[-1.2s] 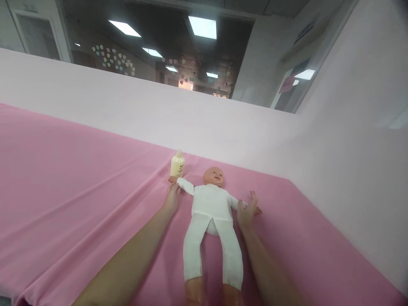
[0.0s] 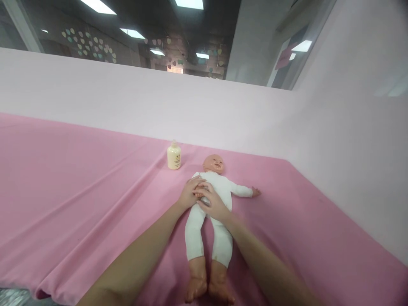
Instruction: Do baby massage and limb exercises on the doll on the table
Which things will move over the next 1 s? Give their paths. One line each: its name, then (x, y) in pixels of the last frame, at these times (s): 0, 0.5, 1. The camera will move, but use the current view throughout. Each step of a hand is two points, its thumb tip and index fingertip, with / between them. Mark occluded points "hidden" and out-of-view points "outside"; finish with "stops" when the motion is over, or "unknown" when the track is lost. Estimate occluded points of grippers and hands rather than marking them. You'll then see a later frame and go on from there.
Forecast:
left hand: (206, 193)/(207, 184) (207, 197)/(206, 187) (208, 197)/(206, 192)
right hand: (201, 200)/(194, 190) (205, 193)/(204, 188) (205, 195)/(207, 196)

